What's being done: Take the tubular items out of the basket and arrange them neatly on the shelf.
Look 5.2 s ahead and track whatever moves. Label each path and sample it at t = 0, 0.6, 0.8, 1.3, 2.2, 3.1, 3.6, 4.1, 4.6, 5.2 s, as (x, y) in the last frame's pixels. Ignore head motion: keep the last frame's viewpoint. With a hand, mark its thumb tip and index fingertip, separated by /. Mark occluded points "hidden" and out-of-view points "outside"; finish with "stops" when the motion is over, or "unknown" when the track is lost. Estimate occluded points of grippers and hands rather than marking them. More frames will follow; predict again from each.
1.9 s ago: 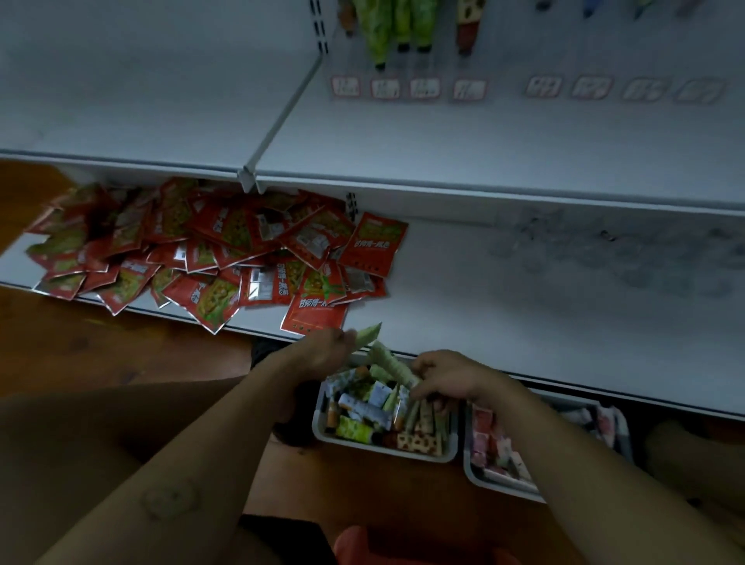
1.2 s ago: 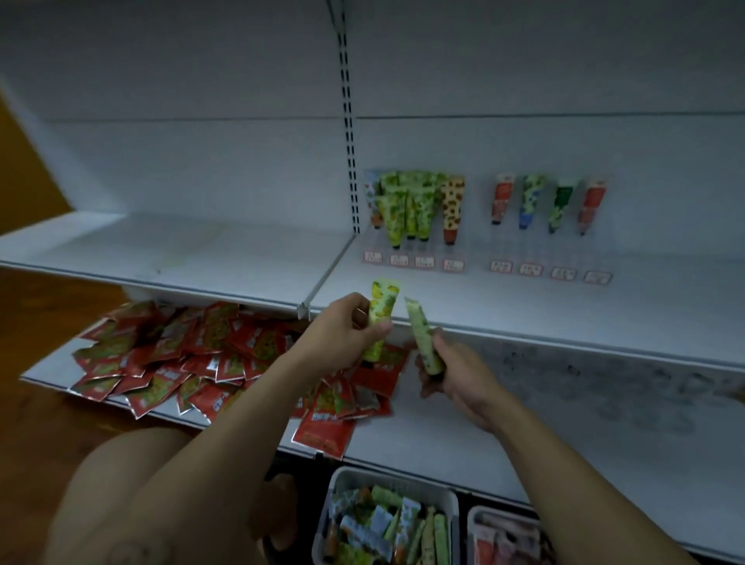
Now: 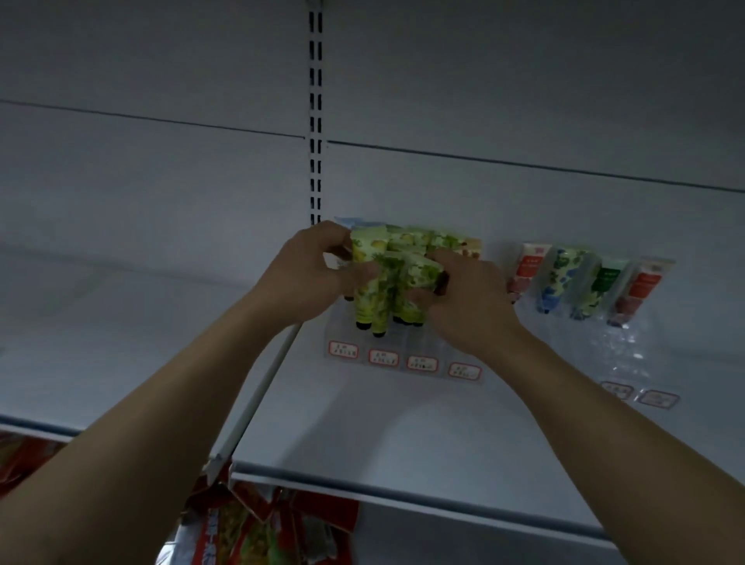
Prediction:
yellow-green hand cream tube: (369, 274) (374, 294) (373, 294) (375, 293) (373, 289) (396, 286) (442, 286) (428, 299) (421, 304) (418, 315)
pale green leaf-print hand cream tube: (414, 287) (408, 288) (412, 291) (405, 296) (402, 299) (412, 307) (406, 304) (403, 304) stops
left hand: (377, 264)/(369, 257) (382, 285)/(384, 273) (381, 287)/(377, 279) (381, 285)/(373, 280) (380, 288)/(380, 274) (407, 284)/(388, 282) (427, 277)/(423, 247) (408, 278)/(399, 276) (403, 282)/(394, 280) (406, 280)/(400, 280)
right hand: (409, 284)/(414, 260) (402, 282)/(407, 263) (412, 291)/(413, 269) (406, 265)/(410, 260) (391, 271)/(398, 265) (399, 266)/(396, 241) (450, 260)/(471, 260) (430, 276)/(441, 275) (425, 270)/(432, 271) (431, 285)/(427, 281)

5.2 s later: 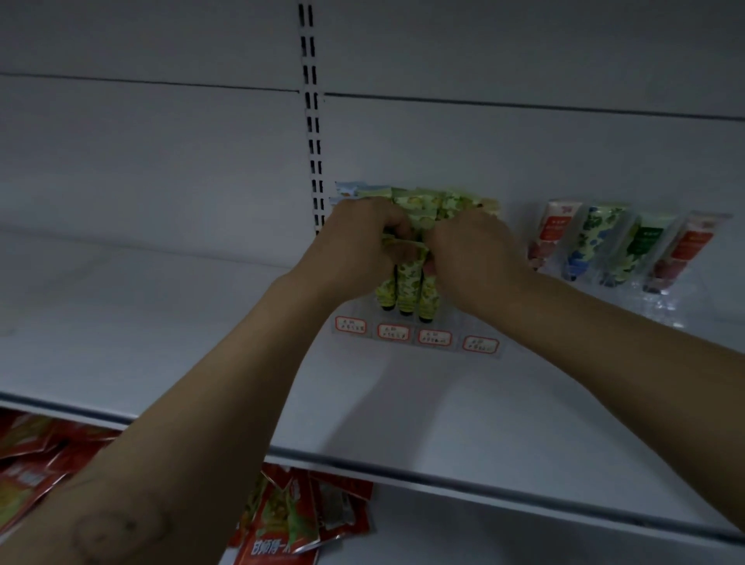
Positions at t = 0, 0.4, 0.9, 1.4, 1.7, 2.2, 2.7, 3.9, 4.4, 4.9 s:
light blue and orange hand cream tube: hidden hidden hidden hidden hidden hidden hidden outside outside (354, 394)
light blue and orange hand cream tube: hidden hidden hidden outside outside outside outside outside outside (481, 480)
left hand: (415, 247)/(408, 246) (401, 261)/(400, 226) (465, 488)/(453, 442) outside outside outside outside outside outside (364, 371)/(348, 365)
right hand: (443, 251)/(438, 248) (442, 260)/(448, 220) (505, 548)/(514, 507) outside outside outside outside outside outside (433, 374)/(453, 371)

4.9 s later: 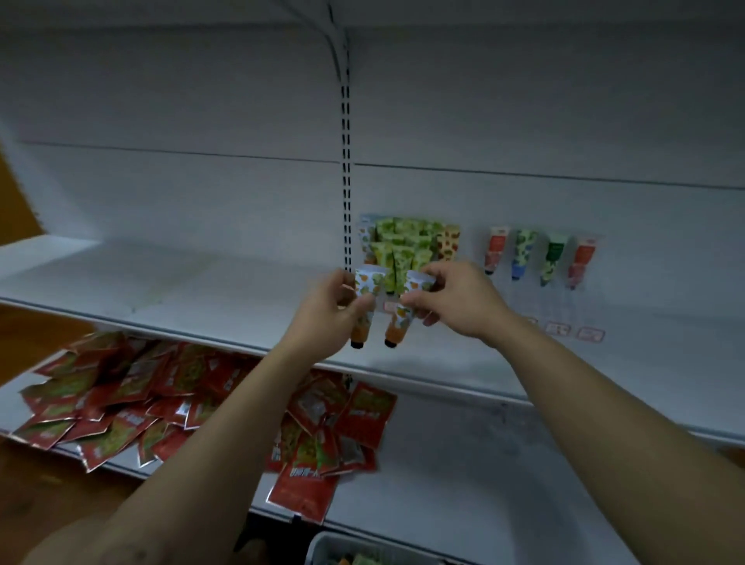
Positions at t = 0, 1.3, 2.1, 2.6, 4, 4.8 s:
light blue and orange hand cream tube: (365, 303) (369, 242) (368, 246) (374, 245) (370, 266) (370, 265)
light blue and orange hand cream tube: (406, 306) (360, 232) (357, 212) (370, 206) (382, 172) (389, 167)
left hand: (370, 290)/(363, 292) (363, 236)/(355, 227) (365, 241)/(356, 231) (360, 243)/(359, 236) (377, 218)/(379, 209) (388, 218)/(390, 206)
right hand: (400, 293)/(410, 295) (367, 228)/(382, 222) (360, 206)/(371, 193) (370, 210)/(390, 202) (391, 159)/(398, 159) (396, 151)/(402, 152)

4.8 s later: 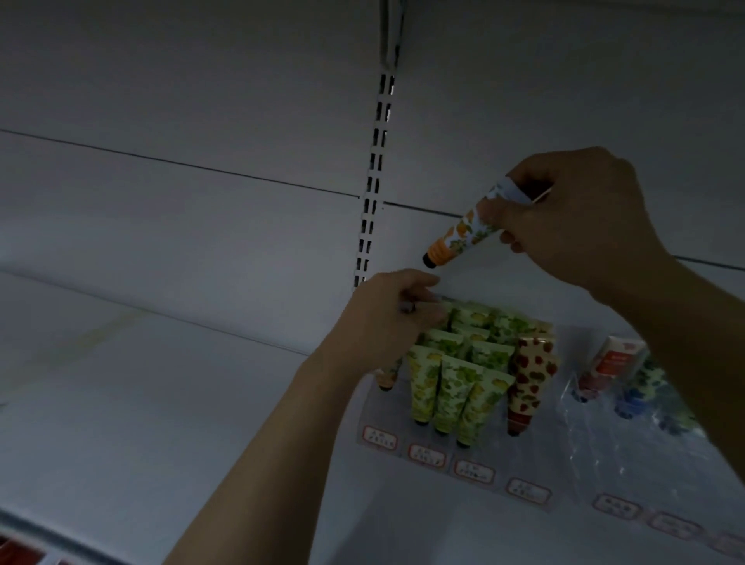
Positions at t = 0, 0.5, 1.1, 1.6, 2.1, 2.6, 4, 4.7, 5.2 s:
light blue and orange hand cream tube: (391, 368) (394, 351) (388, 375) (388, 375) (388, 375) (388, 375) (389, 343) stops
light blue and orange hand cream tube: (474, 225) (462, 243) (532, 287) (560, 324) (584, 357) (566, 355) (440, 262) (417, 320) (407, 326)
left hand: (439, 304)/(441, 281) (430, 319)/(421, 309) (438, 300)/(448, 306) (445, 308)/(444, 307) (448, 300)/(444, 301) (439, 299)/(433, 299) (423, 310)/(421, 291) (404, 315)/(391, 309) (404, 312)/(390, 307)
right hand: (479, 194)/(486, 196) (465, 208)/(471, 210) (491, 246)/(512, 262) (461, 312)/(462, 296) (477, 312)/(478, 313) (484, 310)/(489, 323) (425, 248)/(454, 248) (411, 304)/(417, 306) (407, 304)/(439, 310)

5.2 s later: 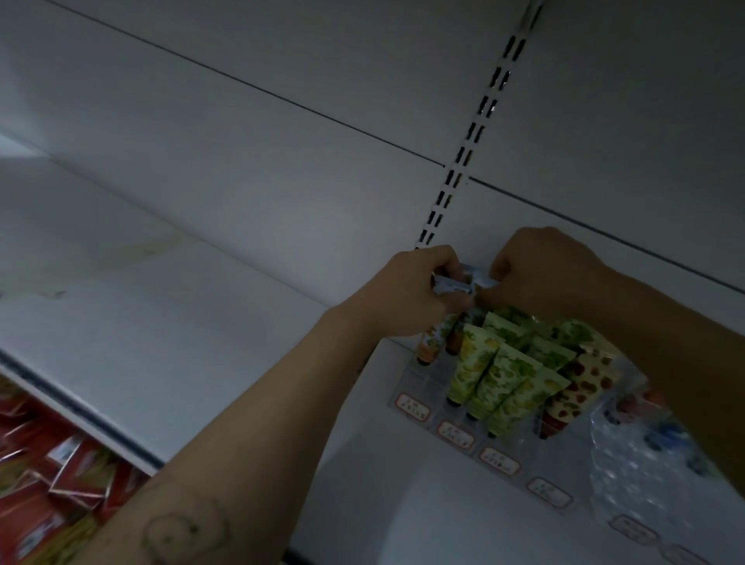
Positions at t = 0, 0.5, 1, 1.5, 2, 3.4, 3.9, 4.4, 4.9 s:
light blue and orange hand cream tube: (440, 323) (437, 337) (433, 331) (432, 337) (431, 334) (430, 340) (435, 334) (439, 327) (439, 327)
light blue and orange hand cream tube: (468, 309) (469, 312) (468, 310) (463, 318) (462, 318) (464, 321) (478, 297) (478, 297) hidden
left hand: (468, 294)/(453, 286) (470, 290)/(457, 289) (460, 285)/(452, 284) (463, 283)/(450, 282) (463, 282)/(452, 277) (466, 278)/(464, 276) (461, 313)/(468, 277) outside outside
right hand: (470, 287)/(505, 300) (481, 298)/(511, 294) (476, 300)/(526, 291) (474, 307)/(516, 295) (476, 293)/(511, 293) (478, 287)/(501, 294) (511, 293)/(510, 254) outside outside

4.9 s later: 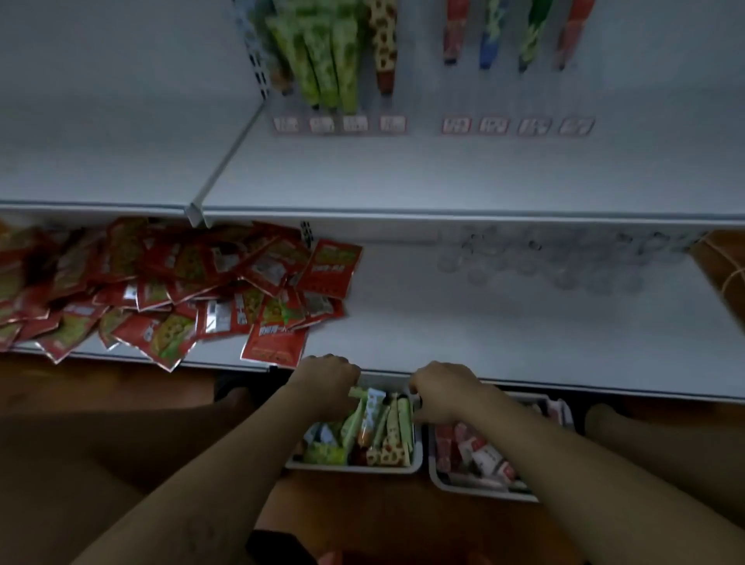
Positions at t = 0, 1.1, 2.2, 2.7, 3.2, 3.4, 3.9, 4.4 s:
light blue and orange hand cream tube: hidden hidden (256, 79) (192, 8) (235, 49) (241, 55) (249, 44) (252, 48)
light blue and orange hand cream tube: (370, 416) (367, 398) (303, 46) outside outside (236, 1) (250, 25) (264, 34)
left hand: (356, 396)/(352, 380) (333, 425)/(324, 407) (255, 19)/(246, 42) outside outside (242, 2)/outside (248, 12)/(245, 1) (246, 19)/outside
right hand: (414, 415)/(424, 402) (374, 420)/(367, 404) (301, 28)/(343, 38) outside outside (255, 3)/outside (276, 3)/(284, 4) (269, 7)/(289, 0)

